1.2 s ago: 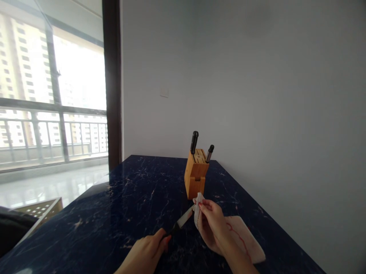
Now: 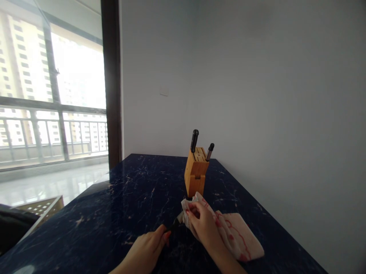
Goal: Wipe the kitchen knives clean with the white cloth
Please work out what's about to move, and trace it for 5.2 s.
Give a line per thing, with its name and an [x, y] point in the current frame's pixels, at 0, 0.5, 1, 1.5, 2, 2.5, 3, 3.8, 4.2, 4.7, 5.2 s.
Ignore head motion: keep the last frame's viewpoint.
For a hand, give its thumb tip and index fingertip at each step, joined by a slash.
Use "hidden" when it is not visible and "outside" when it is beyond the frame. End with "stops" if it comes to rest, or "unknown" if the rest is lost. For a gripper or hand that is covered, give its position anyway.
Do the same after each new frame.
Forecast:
left hand: [167, 232]/[167, 243] [166, 232]/[167, 239] [167, 234]/[168, 243] [165, 233]/[168, 231] [165, 234]/[168, 233] [165, 235]/[168, 229] [165, 236]/[168, 231] [166, 233]/[169, 225] [164, 233]/[167, 232] stops
right hand: [189, 210]/[186, 208] [183, 217]/[179, 213] [200, 199]/[200, 198] [188, 210]/[184, 206] [185, 215]/[184, 214] [186, 216]/[184, 215] [186, 216]/[183, 214] [185, 216]/[181, 214] [185, 217]/[181, 217] stops

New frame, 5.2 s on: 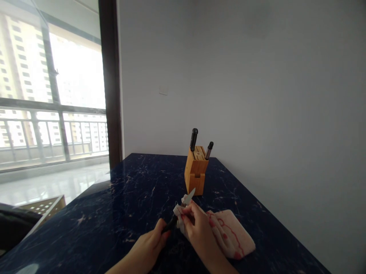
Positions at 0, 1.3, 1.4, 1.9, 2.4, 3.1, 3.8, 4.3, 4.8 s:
black-handled kitchen knife: [178, 213] [172, 205] [177, 209] [180, 215] [181, 216] [182, 219] [183, 219] [183, 219] [178, 213]
left hand: [165, 232]/[168, 230] [165, 220]/[164, 224] [167, 224]/[166, 226] [169, 231]/[167, 233] [169, 231]/[168, 234] [170, 232]/[170, 234] [169, 232]/[168, 236] [169, 233]/[168, 235] [167, 227]/[166, 231]
right hand: [185, 215]/[182, 215] [195, 202]/[194, 203] [194, 204]/[191, 203] [190, 209]/[186, 209] [188, 215]/[185, 216] [195, 207]/[193, 207] [201, 199]/[202, 201] [198, 204]/[197, 206] [195, 206]/[192, 208]

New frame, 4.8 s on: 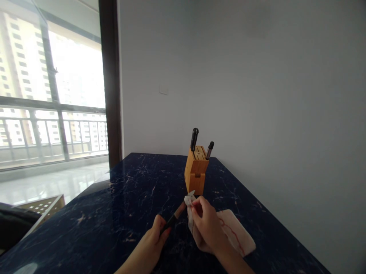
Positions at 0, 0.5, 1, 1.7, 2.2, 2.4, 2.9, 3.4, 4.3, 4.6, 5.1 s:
right hand: [195, 206]/[193, 208] [188, 217]/[185, 217] [205, 197]/[207, 199] [184, 217]/[182, 217] [185, 218]/[183, 218] [185, 217]/[183, 217] [185, 218]/[183, 217] [185, 217]/[183, 217] [188, 215]/[185, 215] [186, 217]/[183, 216] [186, 218]/[183, 217]

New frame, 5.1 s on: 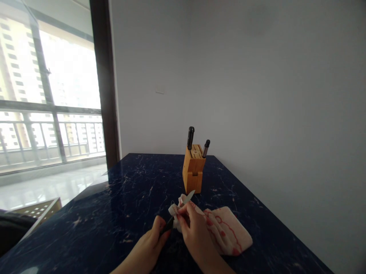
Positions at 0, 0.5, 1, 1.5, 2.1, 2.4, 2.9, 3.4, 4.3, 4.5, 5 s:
black-handled kitchen knife: [176, 213] [177, 214] [178, 215] [178, 215] [176, 213] [176, 210] [169, 200] [168, 205] [167, 209] [163, 218] [156, 219]
left hand: [167, 231]/[167, 230] [167, 230]/[167, 230] [167, 232]/[168, 229] [167, 232]/[168, 229] [166, 228]/[165, 230] [166, 226]/[165, 228] [163, 217]/[161, 219] [174, 229]/[169, 224] [168, 246]/[172, 228] [166, 233]/[168, 227] [163, 218]/[161, 234]
right hand: [183, 217]/[180, 216] [183, 216]/[179, 216] [184, 216]/[180, 216] [183, 216]/[179, 214] [183, 218]/[179, 218] [184, 215]/[181, 215] [179, 216]/[176, 212] [174, 222]/[171, 221] [175, 224]/[172, 222] [176, 232]/[172, 231] [178, 229]/[171, 232]

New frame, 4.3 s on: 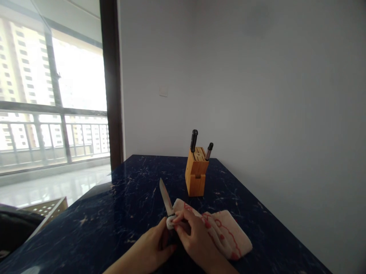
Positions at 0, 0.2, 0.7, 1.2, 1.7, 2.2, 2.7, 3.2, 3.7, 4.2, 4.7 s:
black-handled kitchen knife: [170, 211] [167, 219] [160, 220] [162, 219] [163, 224] [164, 223] [164, 223] [163, 224] [163, 222] [162, 221] [163, 224]
white cloth with red pattern: [213, 229] [212, 229] [212, 228] [213, 228] [214, 228] [215, 228] [215, 228] [220, 228] [224, 228] [222, 228] [216, 228]
left hand: [171, 248]/[175, 230] [169, 234]/[171, 229] [167, 219]/[164, 235] [169, 216]/[167, 231] [172, 222]/[166, 241] [171, 221]/[167, 238] [170, 221]/[165, 243] [170, 220]/[163, 242] [169, 218]/[163, 241] [169, 217]/[162, 239] [170, 224]/[170, 238]
right hand: [179, 226]/[176, 224] [179, 233]/[175, 233] [181, 231]/[175, 233] [178, 224]/[176, 223] [179, 221]/[178, 225] [182, 222]/[180, 224] [181, 222]/[181, 225] [192, 218]/[188, 220] [196, 214]/[190, 217] [191, 218]/[187, 220] [180, 220]/[178, 221]

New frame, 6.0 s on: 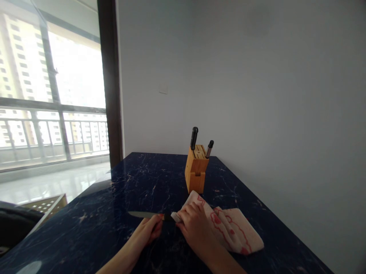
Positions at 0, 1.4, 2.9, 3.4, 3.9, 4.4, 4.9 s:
black-handled kitchen knife: [159, 216] [163, 213] [166, 211] [169, 212] stops
left hand: [165, 212]/[156, 231] [161, 207]/[164, 207] [167, 209]/[170, 222] [169, 209]/[173, 216] stops
right hand: [179, 221]/[177, 220] [186, 216]/[185, 210] [184, 213]/[179, 209] [181, 209]/[181, 207] [177, 214]/[175, 213] [181, 216]/[177, 213] [182, 215]/[177, 211]

